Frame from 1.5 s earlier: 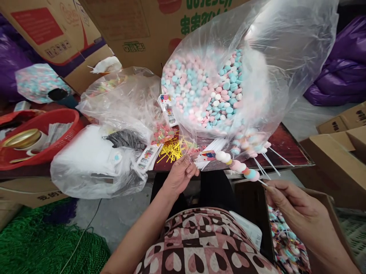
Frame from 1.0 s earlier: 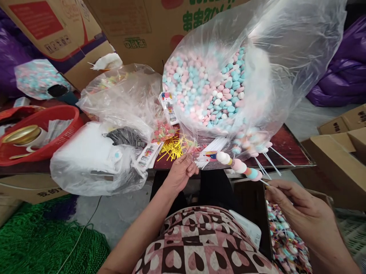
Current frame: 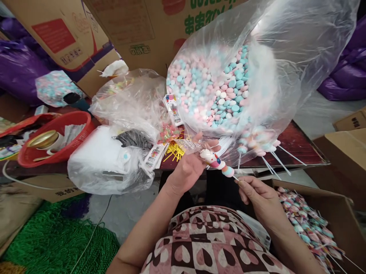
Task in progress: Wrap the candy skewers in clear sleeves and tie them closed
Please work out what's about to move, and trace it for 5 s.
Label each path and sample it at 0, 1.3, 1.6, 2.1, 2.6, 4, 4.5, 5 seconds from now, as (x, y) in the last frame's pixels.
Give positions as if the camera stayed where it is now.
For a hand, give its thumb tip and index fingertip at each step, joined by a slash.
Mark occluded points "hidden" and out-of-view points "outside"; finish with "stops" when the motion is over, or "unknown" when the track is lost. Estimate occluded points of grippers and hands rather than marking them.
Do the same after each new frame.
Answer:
pastel candy skewer with white tip: (218, 164) (206, 165) (209, 166) (205, 163) (202, 161) (201, 161) (208, 161) (213, 162)
clear printed candy sleeve: (200, 151) (195, 152) (197, 152) (192, 150) (191, 147) (197, 147) (205, 148) (218, 150)
left hand: (188, 164)/(205, 140) (200, 147)/(201, 142) (206, 149)/(208, 147) (196, 142)/(195, 133) (203, 145)/(206, 149) (208, 163)/(208, 168) (214, 166)/(214, 169) (215, 169)/(215, 167)
right hand: (239, 181)/(234, 181) (221, 179)/(217, 180) (219, 183)/(213, 182) (217, 178)/(211, 170) (210, 177)/(203, 178) (223, 170)/(219, 168) (217, 164)/(213, 164) (220, 170)/(217, 173)

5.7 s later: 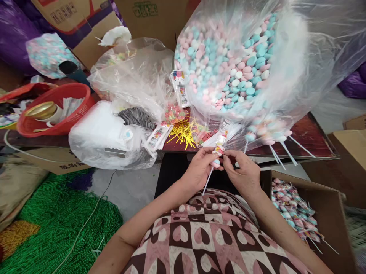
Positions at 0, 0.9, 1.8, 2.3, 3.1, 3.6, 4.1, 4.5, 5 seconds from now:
pastel candy skewer with white tip: (218, 151) (214, 148) (216, 145) (217, 144) (211, 139) (205, 137) (204, 136) (209, 136) (208, 139)
clear printed candy sleeve: (222, 139) (218, 134) (221, 134) (221, 137) (209, 128) (201, 132) (201, 131) (205, 130) (204, 134)
left hand: (222, 154)/(217, 149) (218, 152)/(211, 146) (219, 154)/(214, 145) (216, 154)/(212, 147) (210, 142)/(204, 143) (211, 151)/(212, 157) (211, 152)/(210, 155) (211, 149)/(210, 152) (210, 151)/(209, 157)
right hand: (226, 155)/(223, 154) (220, 154)/(217, 156) (222, 155)/(220, 149) (221, 155)/(216, 157) (208, 163)/(204, 163) (215, 159)/(210, 152) (216, 156)/(211, 147) (219, 157)/(215, 146) (219, 160)/(213, 148)

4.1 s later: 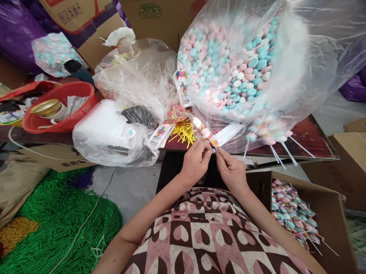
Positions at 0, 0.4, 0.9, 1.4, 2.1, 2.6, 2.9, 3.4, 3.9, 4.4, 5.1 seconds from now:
pastel candy skewer with white tip: (206, 134) (210, 135) (209, 137) (208, 135) (211, 139) (211, 141) (211, 141) (212, 141) stops
clear printed candy sleeve: (202, 129) (206, 128) (205, 133) (205, 131) (213, 134) (213, 136) (214, 136) (215, 137) (220, 138) stops
right hand: (217, 154)/(212, 146) (220, 155)/(216, 144) (220, 158)/(214, 146) (217, 153)/(213, 142) (216, 147)/(212, 145) (217, 147)/(213, 147) (214, 148)/(213, 144) (215, 148)/(212, 147) (216, 154)/(216, 156) (216, 148)/(218, 152) (216, 152)/(214, 152)

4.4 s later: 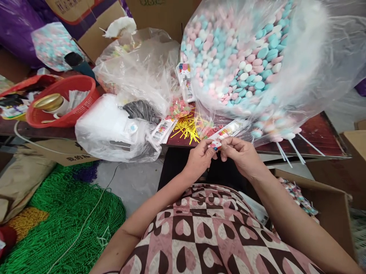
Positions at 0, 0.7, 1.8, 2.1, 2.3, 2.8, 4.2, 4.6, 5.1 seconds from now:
pastel candy skewer with white tip: (219, 139) (218, 139) (218, 135) (213, 138) (217, 141) (212, 130) (202, 130) (222, 135) (213, 128)
clear printed candy sleeve: (226, 133) (224, 134) (222, 129) (215, 134) (219, 135) (212, 125) (200, 124) (226, 128) (218, 125)
left hand: (216, 145)/(216, 144) (219, 148)/(217, 145) (211, 138)/(211, 138) (209, 141)/(209, 139) (213, 146)/(216, 144) (213, 145)/(216, 145) (214, 140)/(215, 149) (225, 152)/(224, 164) (206, 141)/(206, 149)
right hand: (220, 144)/(222, 148) (219, 149)/(218, 149) (206, 155)/(205, 156) (211, 155)/(204, 157) (206, 156)/(207, 160) (213, 155)/(210, 161) (215, 161)/(219, 172) (217, 143)/(215, 136) (206, 135)/(210, 129)

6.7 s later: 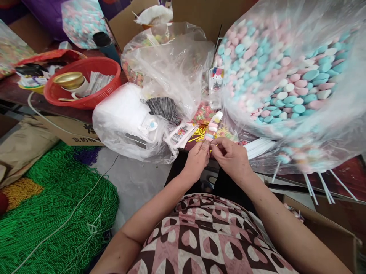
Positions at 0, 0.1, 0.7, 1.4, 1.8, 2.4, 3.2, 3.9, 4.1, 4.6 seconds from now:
pastel candy skewer with white tip: (212, 129) (211, 128) (237, 145) (227, 135) (235, 155) (228, 145) (349, 273) hidden hidden hidden
clear printed candy sleeve: (214, 124) (213, 124) (241, 140) (229, 131) (233, 159) (229, 138) outside hidden hidden hidden
gold twist tie: (210, 145) (211, 144) (227, 160) (221, 149) (246, 137) (227, 164) hidden hidden hidden hidden
clear printed candy sleeve: (180, 134) (180, 134) (180, 134) (180, 134) (180, 134) (180, 134) (180, 134) (181, 133) (185, 130) (246, 156)
left hand: (212, 139)/(209, 148) (211, 139)/(211, 149) (227, 158)/(222, 171) (221, 146)/(220, 158) (230, 144)/(251, 170) (234, 147)/(234, 159) (240, 168)/(249, 168) (181, 122)/(180, 127) (181, 120)/(181, 125) (239, 154)/(237, 158)
right hand: (213, 144)/(210, 146) (215, 145)/(212, 147) (228, 160)/(221, 157) (223, 150)/(222, 154) (247, 142)/(244, 145) (238, 162)/(233, 163) (342, 244)/(351, 254) (276, 197)/(270, 191) (269, 222)/(262, 208) (342, 203)/(326, 219)

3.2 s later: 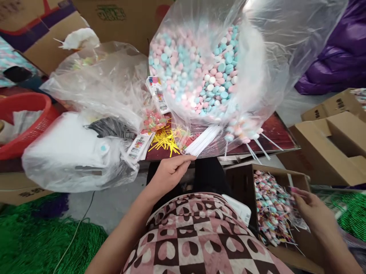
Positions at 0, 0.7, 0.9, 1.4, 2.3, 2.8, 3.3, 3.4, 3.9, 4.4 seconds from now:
clear printed candy sleeve: (138, 147) (140, 147) (140, 144) (188, 152) (205, 164) (215, 162) (216, 152) (215, 150) (208, 148) (203, 154)
pastel candy skewer with blue tip: hidden hidden hidden (254, 126) (254, 126) (254, 126) (250, 124) (250, 125) (282, 133) (248, 160)
left hand: (190, 163)/(199, 159) (136, 137)/(138, 142) (132, 137)/(135, 140) (182, 152)/(185, 155) (201, 160)/(193, 171) (207, 158)/(206, 166) (208, 148)/(208, 155) (207, 148)/(209, 154) (200, 146)/(203, 151) (197, 151)/(200, 155)
right hand: (288, 190)/(295, 195) (227, 176)/(224, 172) (220, 201)/(214, 191) (242, 167)/(239, 183) (211, 160)/(210, 168) (226, 151)/(223, 169) (270, 135)/(268, 133) (268, 135)/(265, 136) (298, 154)/(295, 153) (276, 174)/(272, 171)

